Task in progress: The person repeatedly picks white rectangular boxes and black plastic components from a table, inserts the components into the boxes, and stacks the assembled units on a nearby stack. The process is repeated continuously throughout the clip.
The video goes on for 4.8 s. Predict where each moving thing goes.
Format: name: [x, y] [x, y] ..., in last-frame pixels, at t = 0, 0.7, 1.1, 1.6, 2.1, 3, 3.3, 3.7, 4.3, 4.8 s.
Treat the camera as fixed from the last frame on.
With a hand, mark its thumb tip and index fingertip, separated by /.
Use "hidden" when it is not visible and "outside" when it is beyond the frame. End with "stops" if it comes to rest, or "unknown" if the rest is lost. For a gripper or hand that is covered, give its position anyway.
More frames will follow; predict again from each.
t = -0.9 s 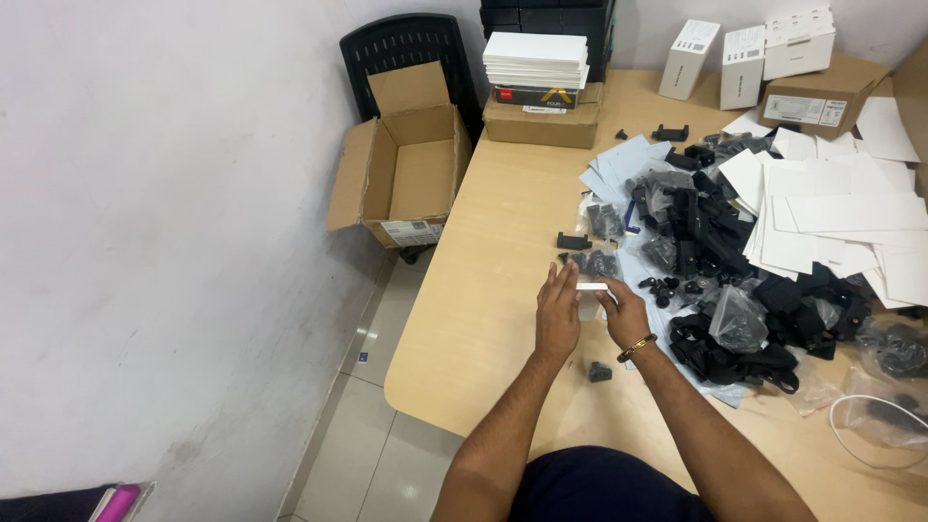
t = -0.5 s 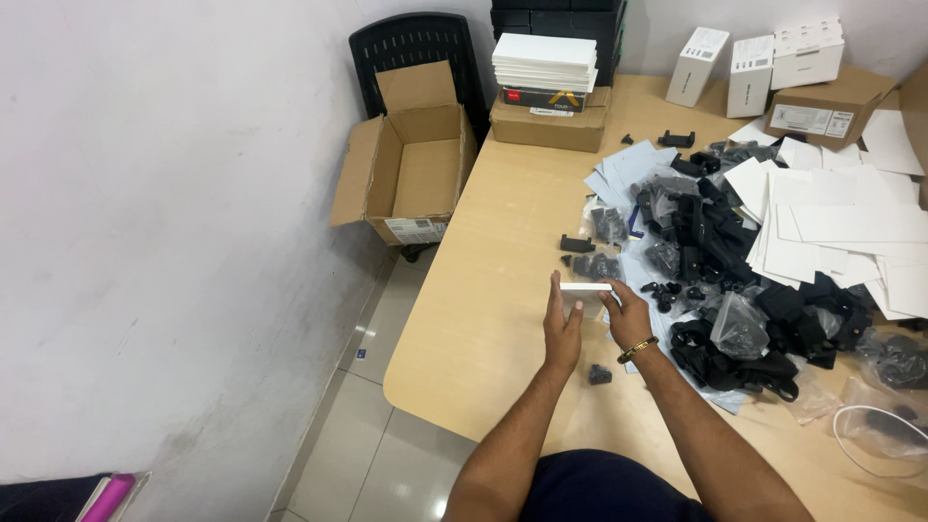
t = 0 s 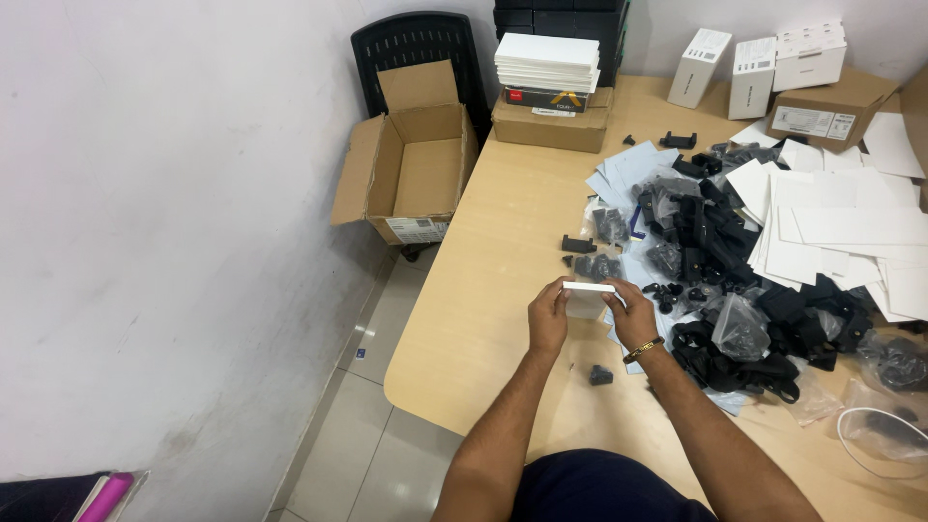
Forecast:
stack of white rectangular cards: [586, 297] [588, 297] [588, 293] [602, 295] [592, 260] [529, 73] [532, 66] [531, 64] [542, 53] [542, 53]
left hand: [566, 289]/[569, 278] [570, 290]/[570, 278] [570, 284]/[569, 273] [544, 290]/[539, 286] [525, 280]/[532, 281] [482, 79]/[478, 77] [488, 79]/[483, 65] [490, 76]/[485, 65] [570, 188]/[562, 176] [701, 363]/[702, 363]
right hand: [604, 295]/[605, 282] [608, 299]/[608, 283] [605, 292]/[608, 282] [637, 269]/[641, 268] [656, 263]/[653, 271] [568, 83]/[574, 102] [566, 89]/[586, 75] [563, 82]/[573, 66] [626, 146]/[641, 138] [760, 319]/[777, 318]

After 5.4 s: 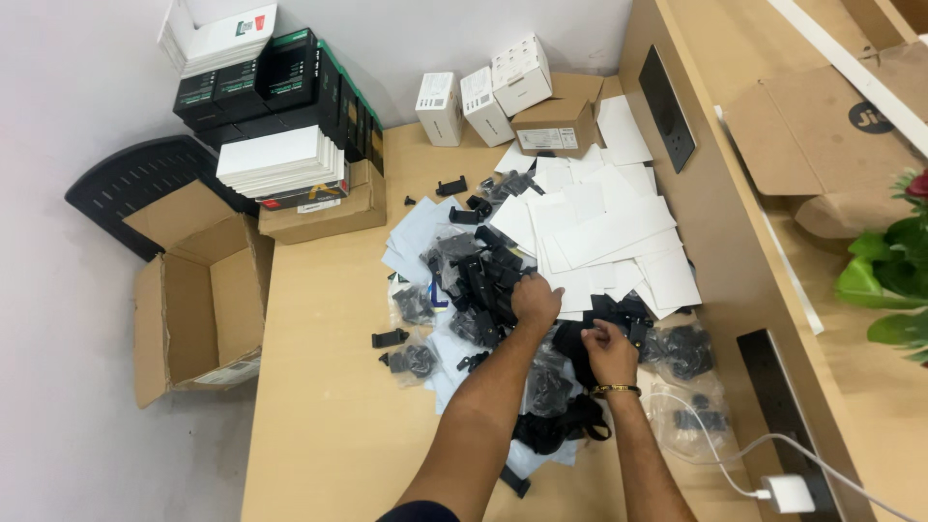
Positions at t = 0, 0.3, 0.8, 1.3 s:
loose bunch of white cards: [580, 287] [580, 291] [552, 303] [479, 373]
left hand: [563, 290]/[537, 284] [563, 286]/[543, 288] [536, 324]/[531, 320] [463, 441]/[464, 423]
right hand: [585, 332]/[597, 322] [600, 337]/[611, 328] [597, 351]/[600, 344] [498, 370]/[518, 364]

